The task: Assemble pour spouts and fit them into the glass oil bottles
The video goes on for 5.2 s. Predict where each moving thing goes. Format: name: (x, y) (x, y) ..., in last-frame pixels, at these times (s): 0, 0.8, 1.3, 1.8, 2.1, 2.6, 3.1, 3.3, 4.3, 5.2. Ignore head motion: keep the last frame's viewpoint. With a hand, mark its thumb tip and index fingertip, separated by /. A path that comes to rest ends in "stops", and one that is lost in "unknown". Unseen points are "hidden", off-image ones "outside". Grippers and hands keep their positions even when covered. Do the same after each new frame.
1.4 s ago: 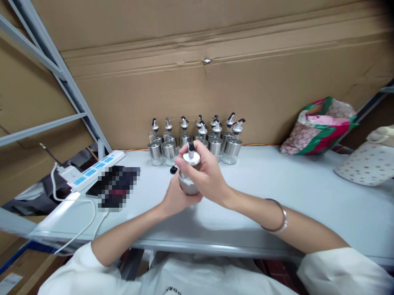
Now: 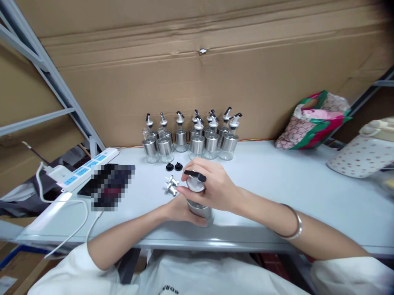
glass oil bottle with steel sleeve: (199, 207) (202, 208) (200, 206) (206, 209) (206, 195) (182, 137) (180, 148) stops
silver pour spout: (196, 182) (200, 170) (204, 177) (228, 180) (235, 161) (191, 114) (180, 133) (180, 134) (200, 177) (201, 197)
black spout lever: (195, 175) (197, 160) (212, 168) (226, 167) (241, 150) (192, 105) (179, 128) (180, 129) (200, 170) (210, 165)
left hand: (209, 224)/(214, 200) (210, 230)/(214, 209) (209, 225)/(213, 201) (214, 236)/(217, 215) (215, 234)/(218, 208) (215, 213)/(213, 204) (215, 212)/(213, 205) (215, 211)/(213, 205) (210, 191)/(207, 185) (217, 208)/(204, 200)
right hand: (179, 184)/(185, 182) (184, 180)/(205, 189) (195, 185)/(189, 178) (208, 196)/(216, 193) (211, 166)/(213, 166) (188, 116)/(183, 111) (187, 133)/(178, 131) (185, 134)/(178, 132) (201, 184)/(196, 166) (196, 192)/(211, 190)

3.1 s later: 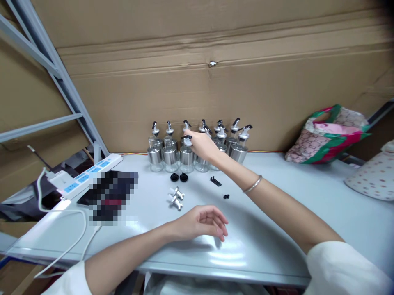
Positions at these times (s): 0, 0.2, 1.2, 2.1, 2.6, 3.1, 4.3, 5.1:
silver pour spout: (187, 142) (187, 143) (209, 192) (210, 214) (211, 216) (212, 217) hidden outside
black spout lever: (187, 137) (187, 138) (210, 183) (221, 178) (225, 176) (224, 179) (223, 179) hidden
small black spout tip: hidden hidden hidden hidden (219, 205) (219, 205) hidden outside
left hand: (229, 236)/(224, 225) (228, 234)/(224, 224) (221, 209)/(217, 201) (228, 228)/(213, 218) (232, 231)/(219, 222) (232, 232)/(219, 223) unknown
right hand: (195, 142)/(185, 140) (192, 144)/(185, 141) (210, 199)/(204, 179) (205, 209)/(221, 207) (224, 175)/(221, 177) (227, 176)/(224, 176) (224, 180)/(222, 181) (224, 182)/(214, 184)

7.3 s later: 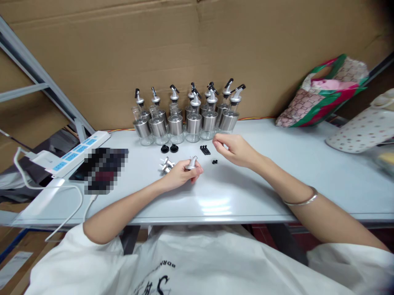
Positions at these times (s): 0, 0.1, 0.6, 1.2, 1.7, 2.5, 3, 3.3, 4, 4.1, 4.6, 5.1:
silver pour spout: (191, 165) (191, 164) (191, 164) (191, 164) (192, 164) (191, 164) (192, 165) (192, 164) (195, 164) (199, 157) (202, 154) (205, 151)
black rubber stopper: hidden hidden hidden hidden hidden hidden hidden hidden (190, 164) (193, 157) (197, 155) (199, 150)
left hand: (206, 168)/(197, 174) (207, 168)/(197, 174) (207, 169)/(197, 174) (207, 169)/(198, 175) (208, 169)/(198, 175) (208, 170)/(198, 175) (207, 171)/(198, 175) (204, 174)/(198, 168) (202, 172)/(200, 160) (197, 166)/(196, 154) (192, 160)/(187, 155) (195, 162)/(191, 149)
right hand: (213, 142)/(217, 152) (211, 144)/(216, 152) (221, 153)/(218, 158) (220, 158)/(214, 163) (217, 162)/(207, 163) (211, 164)/(206, 166) (214, 164)/(208, 164) (203, 162)/(199, 147) (201, 164)/(199, 161) (202, 160)/(203, 157) (202, 160)/(206, 157) (205, 156)/(207, 155)

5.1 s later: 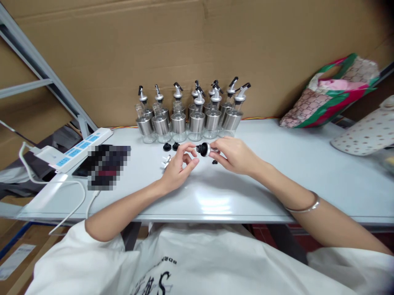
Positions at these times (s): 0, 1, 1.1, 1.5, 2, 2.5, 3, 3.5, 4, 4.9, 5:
silver pour spout: (208, 150) (204, 154) (205, 154) (204, 154) (203, 157) (204, 159) (198, 158) (201, 160) (206, 155) (196, 154) (195, 154)
black rubber stopper: (203, 149) (199, 154) (200, 154) (199, 154) (198, 158) (199, 161) (192, 158) (196, 160) (201, 155) (188, 154) (188, 153)
left hand: (198, 160)/(194, 148) (196, 156)/(194, 158) (196, 155)/(194, 158) (195, 154)/(194, 157) (196, 153)/(193, 158) (201, 156)/(205, 171) (197, 148)/(197, 163) (202, 151)/(197, 165) (202, 154)/(195, 166) (188, 157)/(185, 156) (186, 154)/(183, 157)
right hand: (208, 154)/(210, 154) (207, 154)/(205, 155) (208, 154)/(205, 154) (208, 154)/(204, 154) (206, 158)/(204, 157) (210, 155)/(209, 158) (208, 159)/(199, 156) (206, 162)/(206, 158) (210, 156)/(211, 157) (201, 153)/(212, 166) (201, 154)/(208, 167)

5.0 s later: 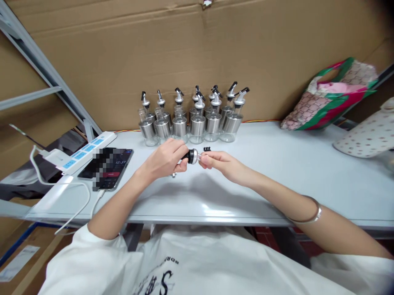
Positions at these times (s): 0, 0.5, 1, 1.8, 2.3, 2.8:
silver pour spout: (196, 157) (207, 142) (206, 153) (204, 155) (204, 155) (198, 162)
black rubber stopper: (189, 156) (158, 133) (157, 151) (157, 151) (155, 150) (173, 142)
left hand: (187, 157)/(184, 159) (158, 132)/(153, 140) (161, 152)/(163, 138) (156, 150)/(160, 148) (153, 149)/(154, 148) (170, 144)/(171, 142)
right hand: (201, 156)/(208, 169) (213, 149)/(209, 149) (211, 155)/(207, 154) (210, 158)/(207, 158) (210, 158)/(206, 156) (207, 161)/(198, 164)

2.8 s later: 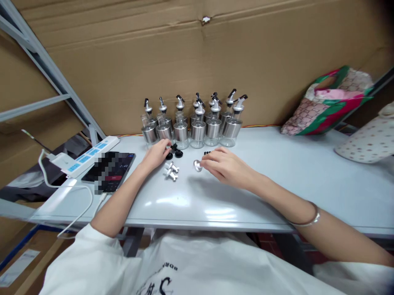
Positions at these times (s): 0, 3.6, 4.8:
silver pour spout: (198, 166) hidden (182, 175)
glass oil bottle with steel sleeve: (231, 129) (214, 183) (219, 185)
silver pour spout with black lever: (239, 104) (216, 145) hidden
left hand: (171, 149)/(172, 146) (219, 172)/(209, 131) (229, 211)/(230, 183)
right hand: (207, 165)/(199, 168) (223, 150)/(208, 155) unknown

